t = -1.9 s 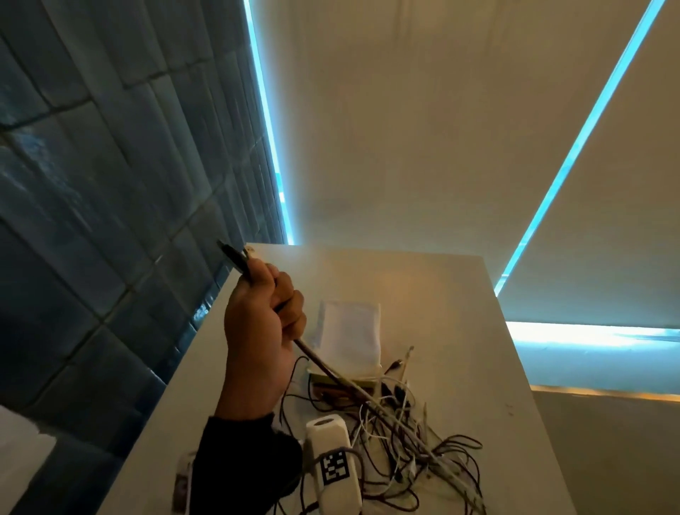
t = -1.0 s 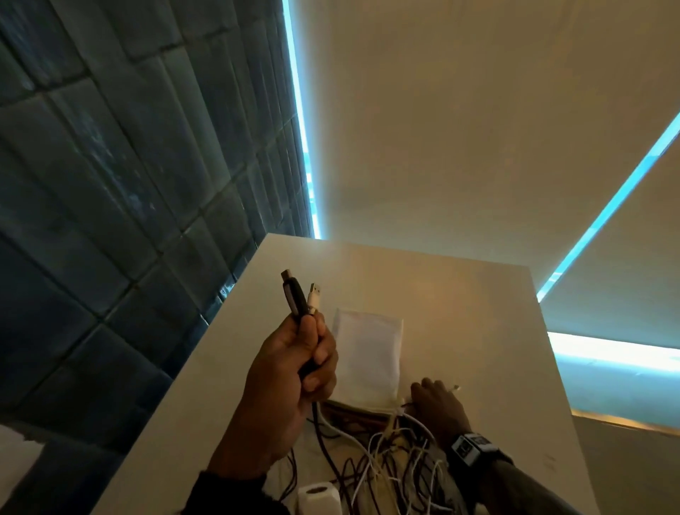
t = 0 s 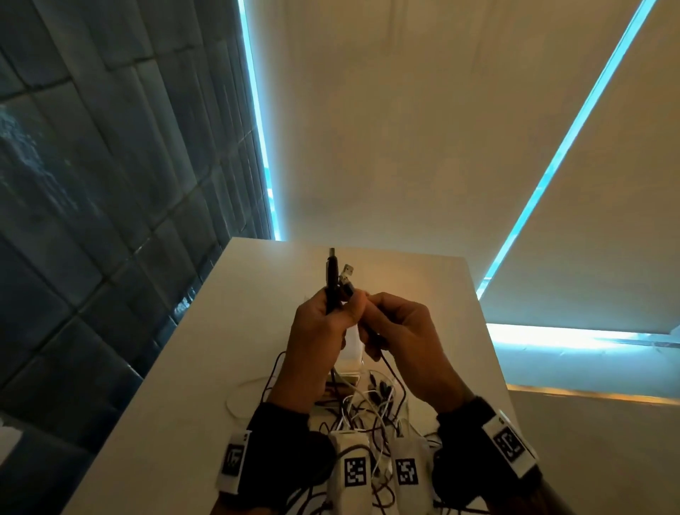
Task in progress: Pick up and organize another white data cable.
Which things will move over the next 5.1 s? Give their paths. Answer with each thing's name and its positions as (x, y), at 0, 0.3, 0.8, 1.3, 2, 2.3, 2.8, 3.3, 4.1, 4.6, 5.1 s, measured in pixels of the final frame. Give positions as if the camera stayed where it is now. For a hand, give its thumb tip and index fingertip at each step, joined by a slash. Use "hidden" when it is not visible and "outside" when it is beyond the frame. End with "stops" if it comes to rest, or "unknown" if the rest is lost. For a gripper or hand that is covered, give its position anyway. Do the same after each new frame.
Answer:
bundle of black and white cables: (334, 366) (343, 366) (313, 347) (304, 364) (319, 379) (316, 377) (309, 372) (341, 301) (317, 367) (296, 366) (300, 377)
thin black USB cable: (389, 367) (368, 314) (342, 353) (331, 391) hidden hidden hidden hidden hidden hidden hidden
white data cable: hidden hidden hidden hidden (410, 418) (410, 418) (400, 404) (367, 372) (348, 399) (338, 404) (370, 313)
left hand: (356, 293)/(361, 294) (356, 283)/(373, 307) (288, 262)/(306, 282) (275, 260)/(289, 288) (291, 282)/(299, 310) (298, 283)/(307, 305) (299, 285)/(305, 308) (368, 294)/(373, 306) (291, 258)/(311, 296) (249, 246)/(274, 285) (295, 270)/(310, 308)
right hand: (365, 300)/(352, 316) (371, 315)/(360, 327) (358, 360)/(357, 382) (364, 433)/(362, 451) (388, 446)/(409, 490) (406, 378)/(410, 402) (401, 378)/(403, 391) (369, 314)/(360, 326) (350, 375)/(356, 402) (351, 407)/(355, 430) (389, 328)/(382, 343)

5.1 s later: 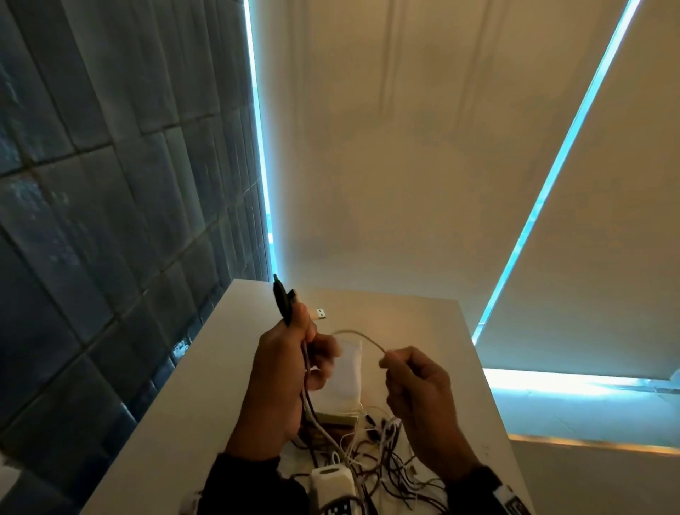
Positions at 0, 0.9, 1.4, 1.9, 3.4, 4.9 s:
bundle of black and white cables: (307, 401) (292, 386) (305, 399) (319, 389) (304, 396) (290, 389)
white data cable: (370, 340) (332, 400) (348, 342) (341, 389) (336, 406) (332, 401)
left hand: (303, 303)/(317, 337) (261, 284)/(274, 320) (293, 305)/(310, 337) (292, 295)/(301, 334) (289, 297)/(298, 335) (269, 293)/(279, 327)
right hand: (386, 358)/(380, 374) (364, 424)/(358, 438) (366, 352)/(356, 362) (355, 399)/(352, 420) (346, 417)/(341, 433) (354, 419)/(353, 440)

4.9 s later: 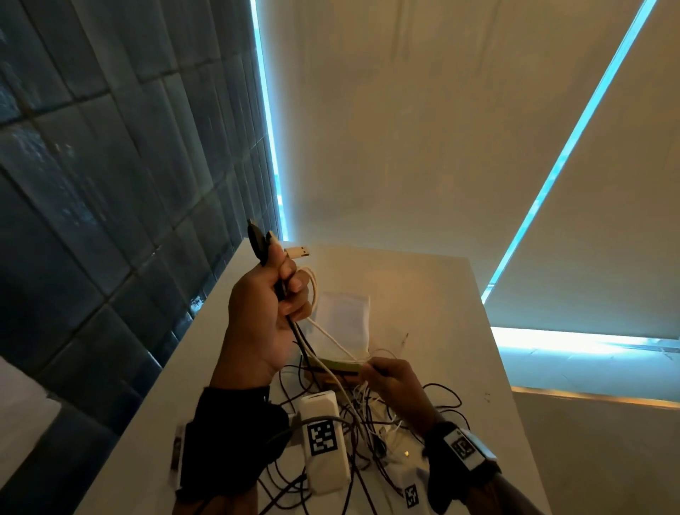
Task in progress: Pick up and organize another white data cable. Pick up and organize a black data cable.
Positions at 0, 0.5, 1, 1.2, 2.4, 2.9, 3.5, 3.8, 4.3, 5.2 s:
bundle of black and white cables: (299, 333) (265, 327) (338, 334) (350, 336) (328, 337) (322, 338) (319, 336) (338, 347) (337, 341) (310, 330)
white data cable: (339, 345) (463, 374) (370, 351) (383, 333) hidden hidden hidden hidden hidden hidden
black data cable: hidden hidden hidden hidden hidden (402, 381) (395, 354) (376, 351) (350, 307) (356, 310)
left hand: (276, 243)/(286, 274) (243, 225)/(267, 257) (333, 243)/(350, 281) (349, 242)/(364, 285) (291, 252)/(292, 269) (305, 250)/(313, 272) (317, 258)/(323, 275) (360, 268)/(365, 284) (328, 260)/(348, 269) (294, 238)/(306, 263)

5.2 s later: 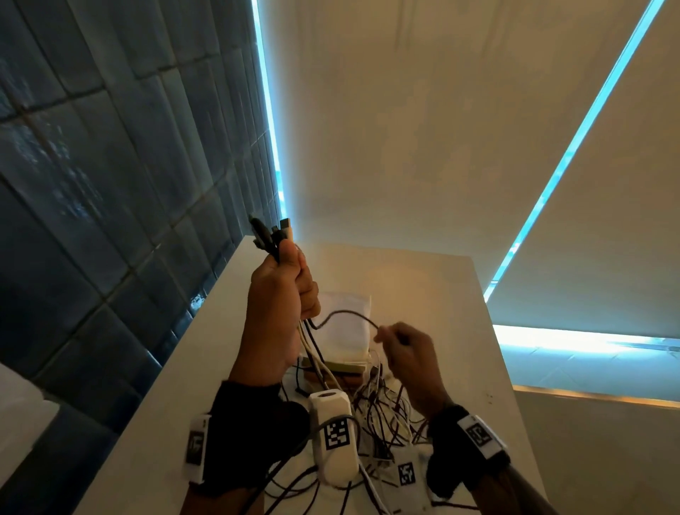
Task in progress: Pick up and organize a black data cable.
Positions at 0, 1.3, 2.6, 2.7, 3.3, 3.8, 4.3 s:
bundle of black and white cables: (307, 336) (302, 339) (299, 338) (293, 337) (306, 363) (318, 337) (311, 337)
black data cable: (355, 313) (350, 337) (341, 342) (339, 342) (356, 299) (347, 335) (351, 350)
left hand: (291, 240)/(303, 266) (285, 248)/(300, 276) (277, 244)/(295, 276) (272, 243)/(289, 274) (303, 271)/(326, 292) (293, 242)/(307, 270) (286, 240)/(300, 270)
right hand: (381, 329)/(375, 342) (373, 347)/(367, 358) (364, 360)/(361, 375) (366, 363)/(362, 377) (371, 308)/(365, 317) (362, 345)/(356, 362) (375, 370)/(372, 390)

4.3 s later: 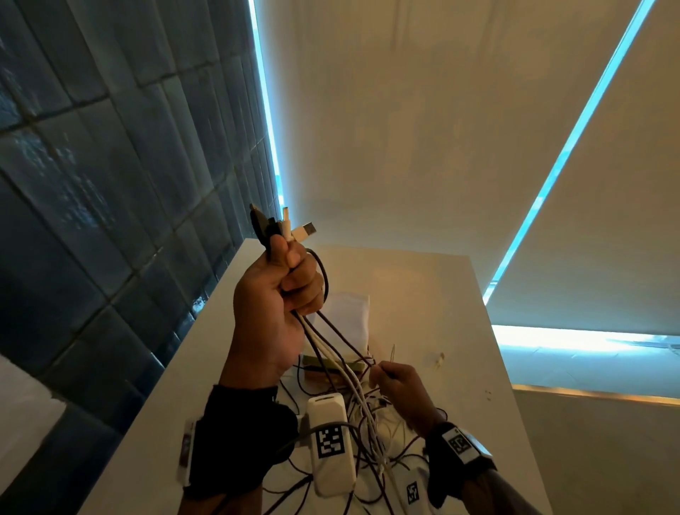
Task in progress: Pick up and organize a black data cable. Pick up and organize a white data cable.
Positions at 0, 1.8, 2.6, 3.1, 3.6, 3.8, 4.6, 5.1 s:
bundle of black and white cables: (308, 330) hidden hidden hidden (291, 303) (281, 298) (329, 343) (306, 324)
black data cable: (348, 344) hidden hidden hidden (387, 319) (338, 317) hidden hidden
white data cable: hidden hidden hidden (437, 383) (437, 383) (437, 383) (338, 302) (334, 342)

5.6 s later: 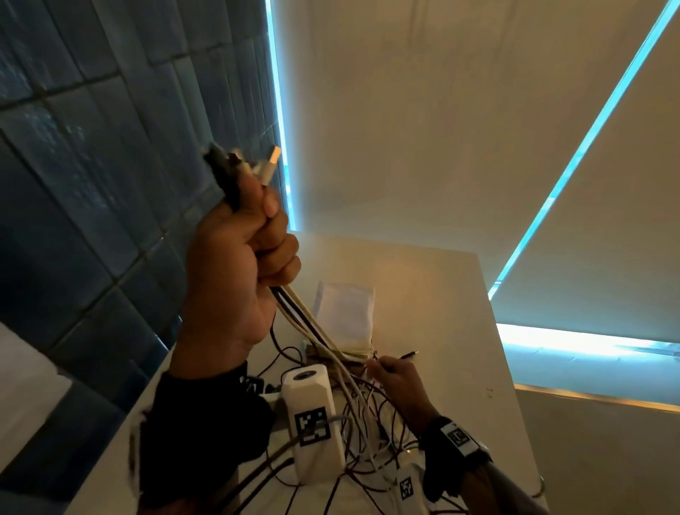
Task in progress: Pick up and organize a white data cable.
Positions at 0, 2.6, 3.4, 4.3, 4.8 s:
bundle of black and white cables: (292, 308) (423, 328) (329, 324) (348, 358) (365, 347)
white data cable: (345, 354) (426, 347) hidden hidden hidden
white data cable: hidden hidden hidden (456, 314) (385, 321)
left hand: (249, 176)/(268, 213) (402, 207)/(418, 243) (323, 183)/(342, 209) (377, 252)/(388, 286) (370, 253)/(370, 288)
right hand: (368, 359)/(364, 377) (555, 350)/(487, 322) outside (430, 366)/(416, 374) (409, 376)/(408, 391)

